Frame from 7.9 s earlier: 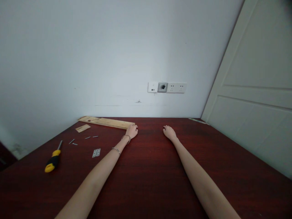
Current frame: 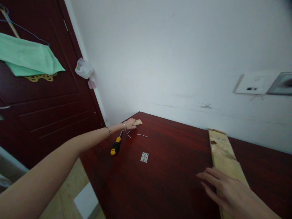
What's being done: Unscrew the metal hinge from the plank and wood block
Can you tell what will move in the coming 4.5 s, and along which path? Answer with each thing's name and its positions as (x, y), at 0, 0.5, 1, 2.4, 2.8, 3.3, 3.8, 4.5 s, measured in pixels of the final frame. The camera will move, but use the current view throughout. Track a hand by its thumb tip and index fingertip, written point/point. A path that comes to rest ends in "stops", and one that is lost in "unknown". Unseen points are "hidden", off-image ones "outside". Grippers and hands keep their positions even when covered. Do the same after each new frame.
small wood block: (137, 123) (138, 122) (143, 119) (210, 160) (203, 161) (207, 165) stops
left hand: (136, 128)/(137, 124) (137, 125)/(136, 122) (142, 123)/(141, 121) (193, 161)/(203, 153) (190, 164)/(199, 157) (193, 171)/(199, 161) (194, 172)/(200, 161) (194, 173)/(199, 161)

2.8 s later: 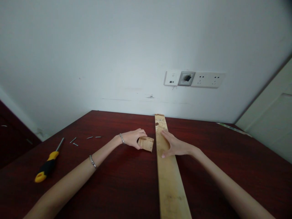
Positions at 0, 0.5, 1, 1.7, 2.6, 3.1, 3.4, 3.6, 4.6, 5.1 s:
left hand: (141, 149)/(147, 140) (143, 154)/(148, 144) (144, 155)/(148, 143) (144, 155)/(148, 143) (144, 156)/(147, 143) (144, 151)/(148, 132) (134, 129)/(138, 116) (120, 130)/(125, 121) (95, 173)/(99, 157) (96, 170)/(100, 159)
right hand: (162, 158)/(162, 132) (163, 160)/(161, 133) (163, 160)/(161, 133) (163, 160)/(161, 134) (163, 160)/(162, 134) (163, 160)/(163, 134) (159, 152)/(158, 131) (153, 149)/(150, 134) (125, 159)/(122, 154) (132, 157)/(128, 154)

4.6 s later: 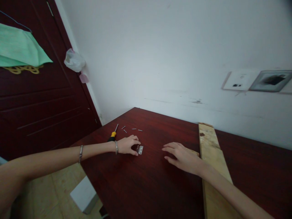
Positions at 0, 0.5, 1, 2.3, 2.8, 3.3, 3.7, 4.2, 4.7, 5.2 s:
metal hinge: (140, 150) (140, 150) (154, 140) (227, 119) (229, 119) (221, 122) (220, 121) (222, 119) (218, 121) (221, 122)
left hand: (137, 157)/(140, 146) (139, 155)/(141, 147) (152, 145)/(153, 138) (216, 128)/(226, 119) (214, 124)/(217, 119) (210, 119)/(207, 122) (212, 119)/(211, 122) (217, 122)/(214, 122) (213, 119)/(210, 121) (216, 122)/(215, 123)
right hand: (166, 157)/(162, 151) (172, 157)/(167, 154) (179, 151)/(174, 143) (219, 124)/(217, 119) (222, 121)/(221, 119) (220, 123)/(214, 121) (220, 123)/(214, 121) (215, 125)/(214, 120) (209, 130)/(213, 115) (213, 130)/(213, 117)

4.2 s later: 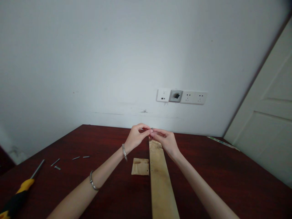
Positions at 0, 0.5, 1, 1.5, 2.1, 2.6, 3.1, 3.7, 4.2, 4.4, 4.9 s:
left hand: (153, 131)/(152, 132) (150, 129)/(149, 131) (152, 131)/(152, 133) (155, 136)/(155, 136) (155, 134)/(155, 136) (155, 136)/(156, 137) (152, 131)/(152, 132) (155, 135)/(156, 135) (157, 138)/(157, 138) (157, 137)/(157, 140) (155, 134)/(156, 137)
right hand: (151, 135)/(151, 130) (149, 139)/(150, 125) (151, 139)/(150, 128) (151, 140)/(150, 127) (153, 141)/(153, 127) (152, 142)/(151, 129) (154, 139)/(153, 128) (152, 140)/(153, 129) (156, 140)/(152, 132) stops

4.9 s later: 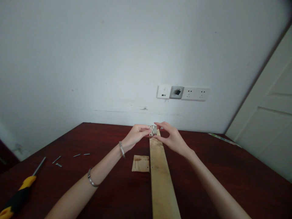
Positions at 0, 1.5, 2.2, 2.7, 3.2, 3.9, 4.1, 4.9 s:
right hand: (155, 136)/(153, 125) (157, 129)/(155, 127) (157, 128)/(153, 126) (157, 128)/(155, 126) (153, 137)/(151, 124) stops

